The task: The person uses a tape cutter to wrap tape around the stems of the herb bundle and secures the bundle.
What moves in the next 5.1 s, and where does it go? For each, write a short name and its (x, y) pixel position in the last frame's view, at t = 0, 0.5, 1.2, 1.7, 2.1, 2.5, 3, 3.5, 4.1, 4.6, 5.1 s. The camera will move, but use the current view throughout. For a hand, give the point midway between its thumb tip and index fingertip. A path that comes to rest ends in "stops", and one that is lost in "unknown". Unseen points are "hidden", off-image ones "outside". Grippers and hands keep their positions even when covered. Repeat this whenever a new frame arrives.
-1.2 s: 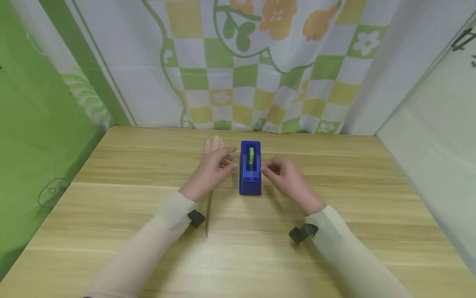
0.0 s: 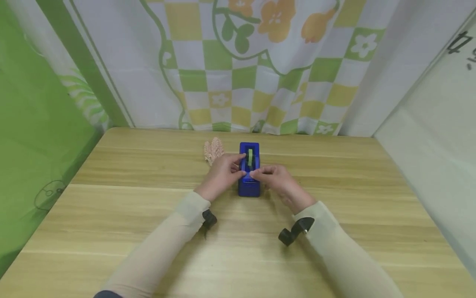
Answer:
right hand: (254, 176) (254, 174) (254, 173) (255, 174) (256, 175) (256, 176) (255, 179) (255, 183) (254, 187) (253, 191) (254, 194)

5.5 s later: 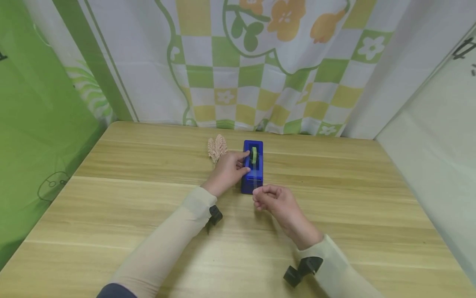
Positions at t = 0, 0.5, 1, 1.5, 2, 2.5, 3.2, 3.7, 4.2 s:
pink dried herb bundle: (217, 148) (217, 148) (217, 148) (217, 148) (217, 148) (217, 148) (217, 148) (217, 148) (216, 170)
clear tape strip: (255, 177) (255, 179) (255, 180) (255, 182) (255, 184) (256, 187) stops
right hand: (258, 194) (258, 198) (259, 200) (258, 204) (257, 208) (257, 214) (258, 222) stops

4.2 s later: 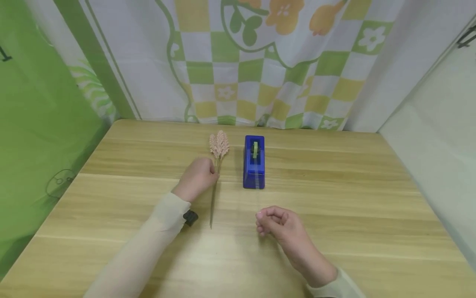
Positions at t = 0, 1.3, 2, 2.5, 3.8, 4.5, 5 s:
pink dried herb bundle: (217, 166) (219, 155) (211, 156) (204, 170) (224, 208) (254, 204) (270, 205)
left hand: (218, 177) (213, 173) (201, 168) (183, 185) (202, 212) (235, 206) (252, 206)

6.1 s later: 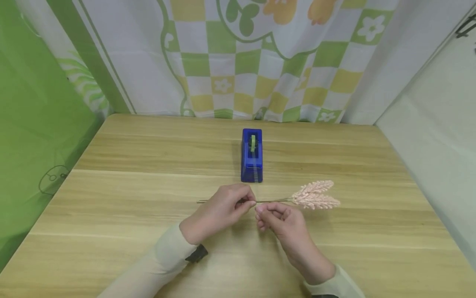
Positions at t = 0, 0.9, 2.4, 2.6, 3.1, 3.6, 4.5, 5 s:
right hand: (259, 210) (259, 209) (255, 211) (253, 220) (261, 198) stops

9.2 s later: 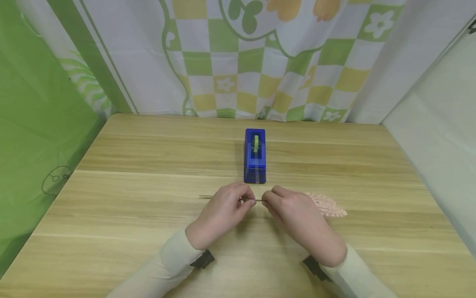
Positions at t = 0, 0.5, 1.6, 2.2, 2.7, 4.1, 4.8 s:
left hand: (257, 202) (257, 200) (257, 197) (258, 197) stops

